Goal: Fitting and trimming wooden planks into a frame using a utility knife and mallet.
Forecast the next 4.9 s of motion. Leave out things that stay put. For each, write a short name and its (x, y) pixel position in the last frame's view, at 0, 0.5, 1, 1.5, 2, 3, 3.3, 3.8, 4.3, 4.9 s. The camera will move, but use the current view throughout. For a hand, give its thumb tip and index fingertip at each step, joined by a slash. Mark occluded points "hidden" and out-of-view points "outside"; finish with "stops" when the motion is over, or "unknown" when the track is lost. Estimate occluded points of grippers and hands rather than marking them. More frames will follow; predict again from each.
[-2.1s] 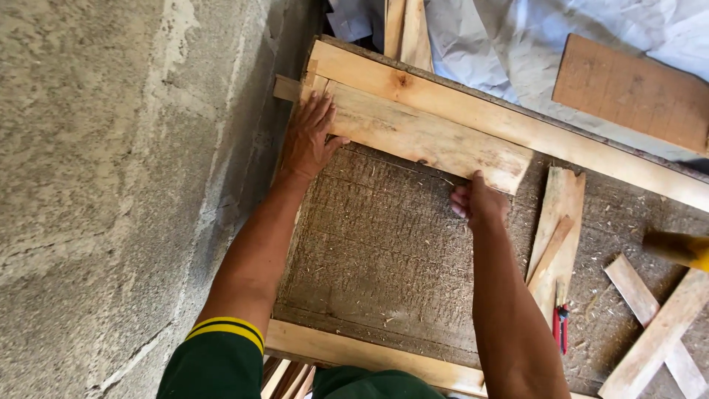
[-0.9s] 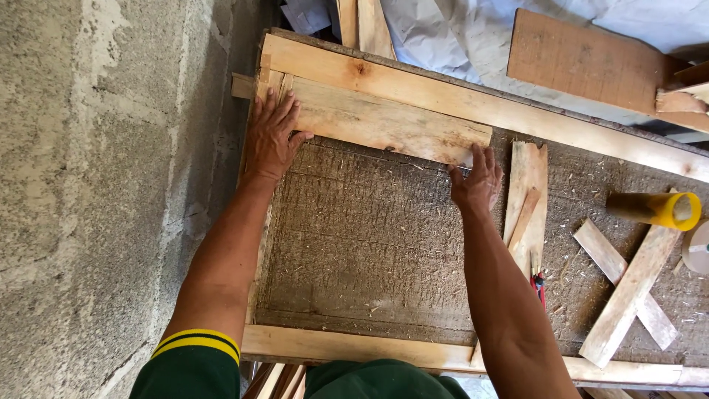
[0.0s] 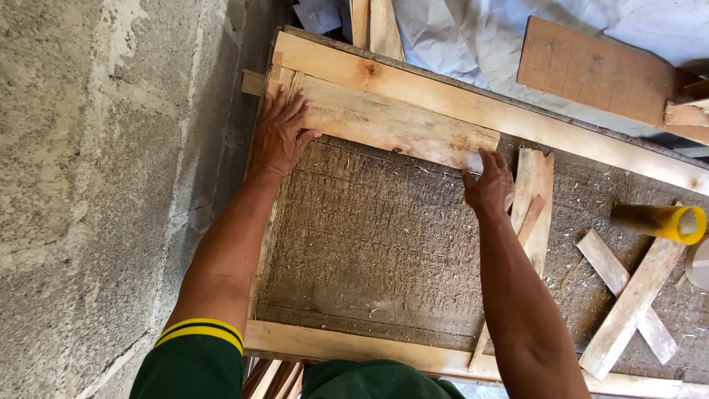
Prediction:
pale knotted plank: (532, 205) (532, 205) (532, 205) (532, 205) (532, 205) (532, 205) (532, 205) (532, 205) (532, 205) (551, 272)
thin wooden stick: (525, 233) (525, 233) (525, 233) (525, 233) (525, 233) (579, 298) (607, 312) (604, 326) stops
red utility knife: (538, 299) (538, 299) (538, 299) (538, 299) (538, 299) (538, 299) (538, 299) (529, 287) (542, 272) (561, 283)
left hand: (320, 132)/(307, 100) (322, 133)/(308, 104) (322, 131)/(309, 103) (318, 120)/(309, 101) (318, 113)/(305, 101) (405, 313)/(396, 291) (431, 336)/(422, 313) (447, 354)/(438, 329) (447, 359)/(437, 333) (439, 352)/(427, 326)
right hand: (462, 173)/(484, 149) (463, 174)/(483, 153) (466, 174)/(487, 154) (462, 180)/(482, 154) (476, 275)/(499, 259) (546, 324)/(561, 323) (552, 319)/(579, 317) (515, 296)/(528, 290) (513, 281)/(537, 271) (536, 277)/(540, 280)

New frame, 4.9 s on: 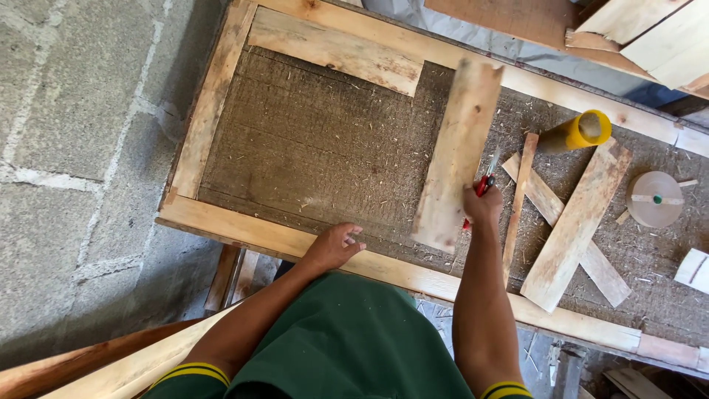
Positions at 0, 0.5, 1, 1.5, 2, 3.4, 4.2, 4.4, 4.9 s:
pale knotted plank: (456, 155) (423, 165) (398, 163) (392, 162) (404, 163) (397, 156) stops
thin wooden stick: (516, 211) (516, 211) (516, 211) (516, 211) (484, 193) (386, 183) stops
red utility knife: (484, 186) (423, 203) (438, 214) (516, 253) (467, 245) (372, 223) (374, 222) (375, 222) (383, 225)
left hand: (365, 246)/(359, 230) (341, 193)/(342, 190) (319, 140)/(320, 132) (304, 146)/(303, 129) (322, 150)/(317, 133) (386, 170)/(398, 144) (391, 177)/(400, 145) stops
right hand: (464, 186)/(470, 192) (407, 193)/(414, 197) (427, 223)/(433, 218) (503, 262)/(520, 260) (460, 243)/(473, 240) (372, 234)/(388, 205) (375, 233)/(390, 203) (374, 234)/(390, 204) (381, 232)/(401, 209)

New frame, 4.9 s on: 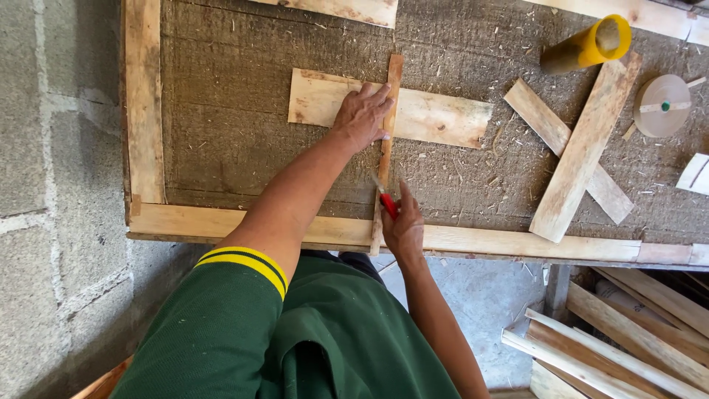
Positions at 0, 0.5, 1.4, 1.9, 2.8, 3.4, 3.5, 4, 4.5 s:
red utility knife: (387, 202) (411, 137) (401, 113) (399, 123) (393, 166) (403, 116) (402, 115) (397, 123) (393, 165)
left hand: (384, 138)/(390, 96) (383, 140)/(388, 97) (380, 134)/(384, 99) (380, 136)/(387, 95) (377, 131)/(389, 97) (372, 150)/(379, 104) (370, 150)/(379, 105) (375, 146)/(382, 102) (375, 140)/(386, 96)
right hand: (384, 208)/(404, 179) (407, 152)/(417, 130) (406, 123)/(406, 105) (404, 133)/(400, 120) (398, 177)/(395, 160) (405, 126)/(406, 108) (404, 126)/(406, 110) (404, 139)/(396, 122) (399, 175)/(393, 157)

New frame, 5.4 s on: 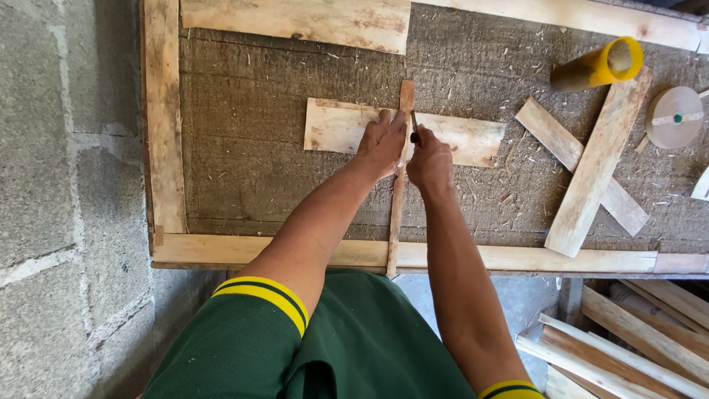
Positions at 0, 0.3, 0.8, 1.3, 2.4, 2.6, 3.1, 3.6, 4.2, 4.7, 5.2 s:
pale knotted plank: (404, 133) (402, 133) (404, 135) (404, 135) (400, 138) (401, 136) (364, 134) (364, 134) (365, 138) (362, 145) (279, 90)
thin wooden stick: (399, 178) (398, 180) (400, 181) (399, 182) (397, 183) (399, 180) (420, 184) (491, 161) (492, 152) stops
red utility knife: (415, 135) (414, 143) (410, 190) (423, 134) (410, 197) (419, 207) (424, 204) (499, 177) (504, 182) stops
left hand: (388, 164)/(393, 128) (388, 160)/(392, 128) (393, 170)/(402, 123) (389, 169)/(395, 126) (381, 161)/(396, 122) (391, 166)/(399, 125) (341, 142)/(334, 122) (314, 167)/(295, 148) (328, 177)/(311, 162) (311, 160)/(300, 146) (190, 105)/(179, 85)
right hand: (420, 146)/(419, 129) (421, 160)/(413, 143) (418, 203)/(412, 184) (426, 151)/(427, 131) (414, 210)/(412, 193) (408, 220)/(421, 204) (410, 223)/(432, 210) (481, 200)/(514, 187) (453, 196)/(469, 170) (398, 172)/(416, 152) (321, 106)/(328, 95)

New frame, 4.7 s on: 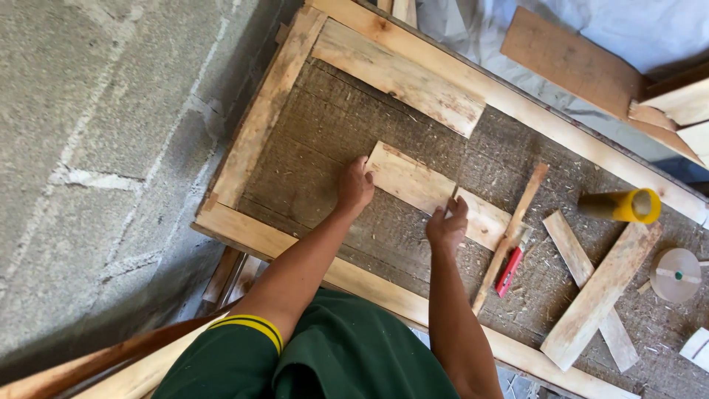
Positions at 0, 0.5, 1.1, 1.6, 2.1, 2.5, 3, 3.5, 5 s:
pale knotted plank: (411, 180) (361, 110) (347, 91) (348, 92) (347, 89) (347, 88) (347, 88) (345, 84) (342, 83)
left hand: (372, 171)/(367, 157) (301, 92)/(300, 76) (290, 74)/(287, 53) (297, 81)/(298, 76) (295, 79)/(297, 73) (296, 76)/(298, 74) (294, 77)/(297, 72) (292, 76)/(292, 62) (370, 170)/(359, 151)
right hand: (440, 208)/(460, 196) (396, 133)/(404, 128) (381, 112)/(388, 108) (379, 109)/(385, 104) (376, 110)/(385, 103) (377, 109)/(384, 102) (376, 111)/(383, 103) (376, 114)/(388, 101) (531, 292)/(560, 301)

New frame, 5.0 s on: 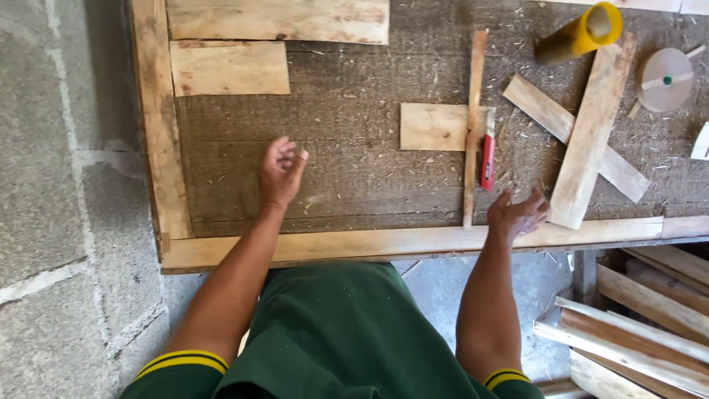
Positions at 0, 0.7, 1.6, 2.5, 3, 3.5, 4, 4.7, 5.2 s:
thin wooden stick: (473, 129) (473, 129) (473, 129) (505, 149) (505, 166) stops
long plank with dark brown stained end: (592, 130) (593, 135) (300, 129) (331, 114) (387, 113) (412, 107) (410, 112) (405, 84) (400, 81)
short pale wood offcut: (443, 127) (443, 127) (443, 127) (478, 166) (487, 165) stops
left hand: (302, 152)/(284, 136) (417, 173)/(398, 148) (302, 154)/(304, 155) (322, 140)/(326, 142) (367, 136)/(373, 135) (296, 137)/(295, 135) (285, 141)/(286, 142) (271, 122)/(277, 96) (267, 121)/(283, 90)
right hand: (507, 192)/(535, 188) (553, 207)/(615, 204) (422, 189)/(449, 114) (476, 202)/(477, 141) (413, 144)/(406, 144) (435, 132)/(430, 135) (426, 131)/(423, 129) (422, 103)/(418, 103) (417, 100)/(413, 99)

